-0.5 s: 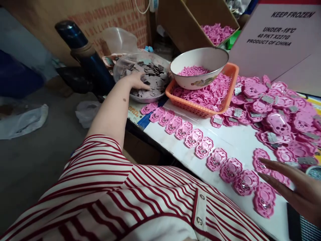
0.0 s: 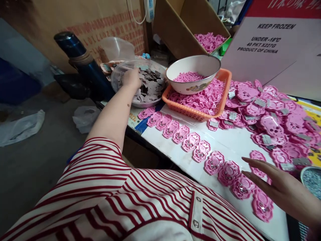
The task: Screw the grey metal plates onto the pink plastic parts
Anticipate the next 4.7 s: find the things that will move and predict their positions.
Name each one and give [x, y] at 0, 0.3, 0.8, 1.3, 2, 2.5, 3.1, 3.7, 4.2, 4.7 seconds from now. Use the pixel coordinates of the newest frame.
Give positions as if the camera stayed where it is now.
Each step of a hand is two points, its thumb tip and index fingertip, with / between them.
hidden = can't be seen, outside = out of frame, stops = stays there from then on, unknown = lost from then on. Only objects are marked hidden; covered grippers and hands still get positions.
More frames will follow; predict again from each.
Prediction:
handful of grey metal plates: hidden [136, 78] hidden hidden [130, 78] [131, 78] [163, 128] [152, 135] [147, 138] [140, 137]
grey metal plate: hidden hidden hidden hidden hidden hidden hidden [156, 122] [156, 122] [142, 112]
left hand: [142, 80]/[142, 73] [136, 66]/[138, 67] [145, 73]/[143, 72] [147, 101]/[145, 86] [130, 71]/[129, 65] [129, 66]/[132, 68] [170, 117]/[166, 117] [157, 122]/[155, 125] [152, 126]/[151, 127] [143, 126]/[145, 126]
right hand: [245, 171]/[240, 160] [230, 161]/[224, 148] [199, 148]/[193, 138] [201, 149]/[195, 141] [201, 150]/[194, 142] [194, 146]/[187, 140] [160, 113]/[159, 111] [155, 117]/[162, 123] [155, 124]/[156, 124] [144, 110]/[148, 112]

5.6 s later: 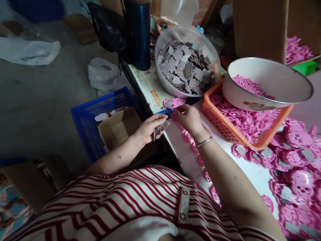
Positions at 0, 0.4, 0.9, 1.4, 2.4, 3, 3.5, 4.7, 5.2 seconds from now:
handful of grey metal plates: [160, 129] [158, 129] [157, 128] [163, 134] [166, 142] [165, 139] [163, 137] [175, 133] [164, 150]
grey metal plate: hidden hidden hidden [167, 120] [174, 129] [176, 126] [179, 117] [174, 116] [174, 116]
grey metal plate: hidden hidden hidden hidden hidden hidden hidden [186, 125] [179, 146]
left hand: [168, 119]/[165, 117] [165, 118]/[163, 117] [164, 118]/[166, 114] [170, 126]/[169, 112] [177, 134]/[176, 133] [177, 130]/[177, 129] [174, 126]/[175, 127] [180, 120]/[183, 125] [180, 140]/[176, 140]

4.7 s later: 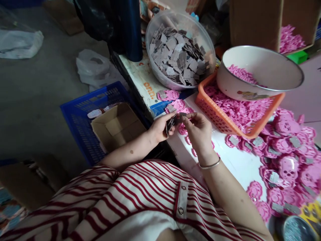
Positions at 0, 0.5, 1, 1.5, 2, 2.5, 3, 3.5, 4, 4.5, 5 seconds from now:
handful of grey metal plates: [171, 125] [160, 142] [158, 137] [161, 138] [163, 143] [165, 146] [165, 148] [166, 147] [166, 140] [167, 147] [169, 156]
grey metal plate: [182, 116] [175, 137] [183, 116] [179, 116] stops
grey metal plate: hidden hidden hidden hidden [170, 129] [178, 130] [178, 138] [183, 130] stops
grey metal plate: hidden hidden hidden hidden hidden hidden hidden hidden [177, 134] [182, 139] [185, 146]
left hand: [176, 111]/[178, 116] [176, 131]/[173, 132] [170, 122]/[169, 127] [171, 120]/[173, 121] [170, 122]/[171, 129] [174, 128]/[175, 133] [177, 135]/[175, 139] [179, 133]/[178, 136] [174, 128]/[178, 126] [179, 132]/[178, 137] [184, 142]/[184, 145]
right hand: [181, 115]/[182, 118] [171, 139]/[171, 135] [179, 116]/[183, 114] [168, 127]/[166, 122] [164, 131]/[168, 130] [178, 130]/[179, 134] [179, 145]/[179, 136] [183, 135]/[184, 130] [178, 138]/[179, 129] [185, 139]/[187, 142] [186, 141]/[186, 141]

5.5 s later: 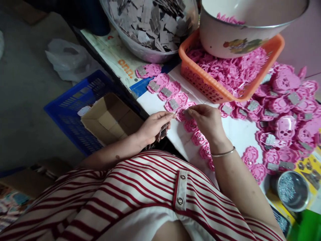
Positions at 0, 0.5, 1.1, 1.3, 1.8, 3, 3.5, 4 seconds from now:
handful of grey metal plates: [161, 133] [168, 126] [172, 141] [171, 143] [166, 147] [169, 142] [178, 130] [183, 136]
grey metal plate: hidden hidden [186, 127] [192, 128] [185, 137] [192, 127] stops
left hand: [175, 113]/[175, 117] [176, 108]/[178, 111] [187, 120]/[185, 129] [187, 124]/[185, 131] [185, 134]/[177, 140] [185, 124]/[187, 128] [180, 113]/[187, 119] [184, 120]/[191, 126]
right hand: [189, 110]/[187, 111] [180, 120]/[178, 114] [189, 125]/[190, 132] [197, 129]/[195, 132] [186, 145]/[187, 133] [193, 130]/[196, 122] [181, 143]/[180, 137] [196, 137]/[198, 140]

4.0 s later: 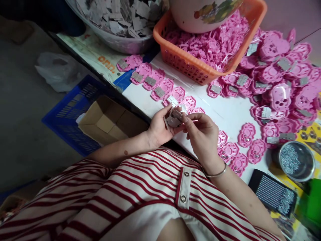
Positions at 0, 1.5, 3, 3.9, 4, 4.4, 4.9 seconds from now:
handful of grey metal plates: [173, 120] [175, 129] [179, 149] [183, 148] [182, 149] [186, 149] [190, 147]
grey metal plate: [179, 116] [181, 124] [191, 124] stops
grey metal plate: hidden hidden [203, 137] [187, 143] [189, 143] [200, 142] [206, 142]
left hand: [172, 103]/[178, 108] [183, 111]/[186, 117] [199, 138]/[195, 142] [193, 131]/[201, 138] [193, 132]/[201, 139] [200, 141]/[197, 143] [203, 153]/[200, 152]
right hand: [182, 115]/[186, 119] [184, 130]/[184, 117] [201, 144]/[206, 136] [190, 145]/[190, 141] [195, 143]/[196, 144] [211, 141]/[209, 143] [214, 147]/[211, 147]

